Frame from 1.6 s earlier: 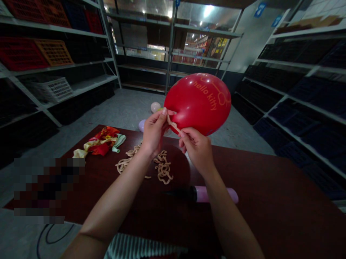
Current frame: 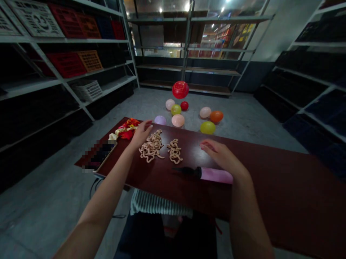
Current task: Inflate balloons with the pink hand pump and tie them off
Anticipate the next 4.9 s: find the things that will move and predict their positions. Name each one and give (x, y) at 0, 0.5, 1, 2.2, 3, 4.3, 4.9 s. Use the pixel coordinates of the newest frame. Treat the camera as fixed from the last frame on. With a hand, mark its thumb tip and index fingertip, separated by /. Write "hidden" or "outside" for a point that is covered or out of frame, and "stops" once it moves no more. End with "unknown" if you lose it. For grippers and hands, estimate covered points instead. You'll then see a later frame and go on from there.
pink hand pump: (211, 175) (206, 171) (179, 161) (188, 164) (187, 165) (182, 169) (188, 166)
pale green balloon: (140, 130) (140, 130) (139, 131) (165, 127) (165, 129) (168, 131) (170, 130)
left hand: (152, 126)/(153, 121) (130, 143)/(133, 137) (136, 138)/(139, 137) (164, 126)/(164, 123) (165, 125)/(165, 126) (168, 130)/(172, 133) (171, 130)/(175, 130)
right hand: (201, 145)/(200, 147) (195, 175)/(196, 164) (166, 150)/(169, 149) (183, 143)/(174, 153) (181, 145)/(172, 155) (177, 145)/(169, 154) (182, 142)/(171, 153)

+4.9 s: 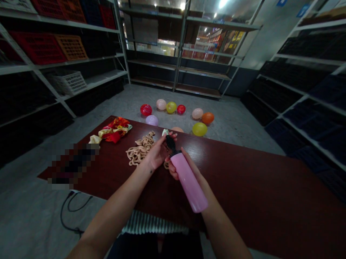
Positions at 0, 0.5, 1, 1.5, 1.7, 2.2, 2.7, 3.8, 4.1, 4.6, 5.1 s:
pink hand pump: (187, 177) (188, 178) (185, 178) (183, 179) (181, 180) (170, 173) (163, 158) (191, 148) (192, 148) (184, 153) (181, 153)
pale green balloon: (165, 133) (164, 134) (159, 135) (158, 135) (160, 136) (141, 132) (123, 127) (139, 97) (152, 106) (139, 121) (105, 96)
left hand: (166, 133)/(171, 133) (169, 134)/(175, 137) (166, 133)/(171, 136) (164, 132)/(173, 134) (156, 126)/(164, 140) (147, 120)/(148, 141) (139, 114)/(139, 131) (151, 97)/(158, 111) (168, 112)/(171, 122) (159, 123)/(159, 131) (131, 99)/(132, 112)
right hand: (179, 148)/(166, 162) (181, 147)/(167, 161) (179, 149)/(166, 162) (176, 150)/(164, 163) (173, 152)/(163, 165) (172, 167)/(159, 162) (161, 172)/(162, 153) (194, 157)/(195, 146) (194, 158)/(196, 146) (188, 160)/(188, 148) (185, 160)/(186, 149)

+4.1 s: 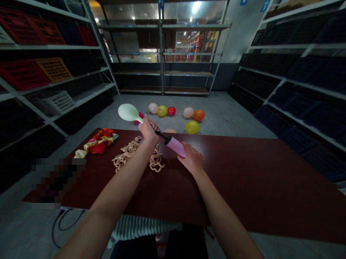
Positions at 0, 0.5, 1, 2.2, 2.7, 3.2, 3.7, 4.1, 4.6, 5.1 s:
pink hand pump: (176, 146) (169, 152) (164, 152) (164, 153) (170, 150) (174, 146) (165, 154) (162, 156) (174, 146) (169, 149)
pale green balloon: (129, 112) (119, 129) (78, 111) (91, 128) (72, 100) (132, 114) (97, 127) (62, 123) (99, 86) (119, 121)
left hand: (146, 116)/(149, 125) (140, 128)/(140, 135) (106, 110)/(108, 121) (120, 126)/(119, 135) (113, 104)/(116, 117) (152, 115)/(155, 129) (127, 125)/(128, 136) (100, 120)/(101, 130) (128, 94)/(133, 108) (140, 120)/(147, 131)
right hand: (181, 155)/(181, 143) (175, 158)/(173, 146) (172, 158)/(170, 147) (172, 159)/(170, 149) (174, 157)/(174, 146) (175, 155)/(177, 143) (170, 159)/(171, 149) (169, 160)/(169, 151) (174, 154)/(178, 144) (171, 156)/(174, 146)

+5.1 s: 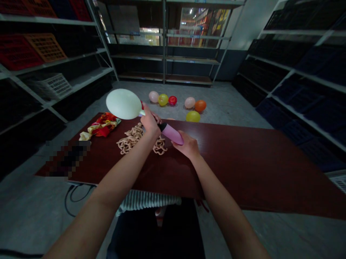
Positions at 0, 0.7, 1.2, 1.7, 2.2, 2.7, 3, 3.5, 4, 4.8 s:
pink hand pump: (172, 134) (167, 137) (175, 132) (169, 136) (166, 139) (176, 132) (173, 133) (166, 141) (174, 135) (167, 139)
pale green balloon: (124, 104) (78, 102) (117, 81) (117, 108) (65, 106) (123, 84) (119, 103) (67, 107) (76, 68) (85, 108)
left hand: (144, 103)/(151, 115) (100, 97)/(112, 107) (139, 89)/(146, 102) (137, 105)/(144, 118) (102, 100)/(109, 109) (146, 93)/(152, 107) (144, 102)/(151, 116) (103, 105)/(109, 114) (121, 84)/(129, 97) (120, 106)/(127, 117)

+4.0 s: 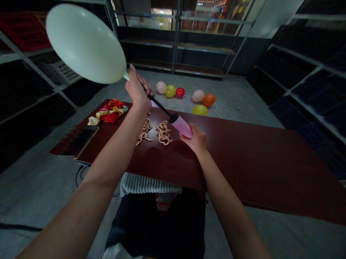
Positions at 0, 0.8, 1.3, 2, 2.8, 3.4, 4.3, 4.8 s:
pink hand pump: (182, 126) (174, 130) (179, 128) (184, 124) (173, 132) (189, 122) (173, 132) (186, 124)
pale green balloon: (86, 45) (95, 91) (72, 73) (134, 71) (72, 101) (145, 50) (66, 93) (91, 14)
left hand: (131, 67)/(139, 82) (129, 92)/(136, 104) (114, 75)/(122, 88) (162, 87)/(166, 101) (110, 89)/(117, 99) (170, 77)/(174, 94) (104, 86)/(115, 100) (148, 53)/(154, 74)
right hand: (181, 134)/(187, 125) (176, 137)/(179, 127) (178, 136)/(183, 126) (181, 133)/(187, 123) (175, 138)/(179, 129) (185, 131)/(191, 123) (176, 138)/(179, 128) (183, 132)/(189, 124)

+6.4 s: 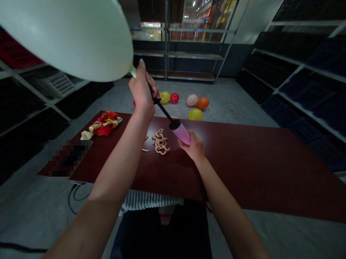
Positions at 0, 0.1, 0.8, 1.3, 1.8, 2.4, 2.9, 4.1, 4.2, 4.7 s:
pink hand pump: (181, 132) (184, 131) (178, 135) (173, 138) (186, 129) (178, 129) (174, 134) (176, 134) (175, 135) (172, 137)
pale green balloon: (70, 32) (122, 27) (86, 91) (27, 95) (128, 37) (109, 86) (50, 84) (106, 104) (97, 100) (69, 117)
left hand: (140, 61)/(145, 81) (157, 65)/(159, 84) (135, 95)/(146, 109) (93, 88)/(102, 104) (165, 69)/(167, 89) (150, 98)/(152, 105) (110, 89)/(115, 101) (144, 101)/(147, 112) (136, 102)/(139, 113) (111, 103)/(114, 113)

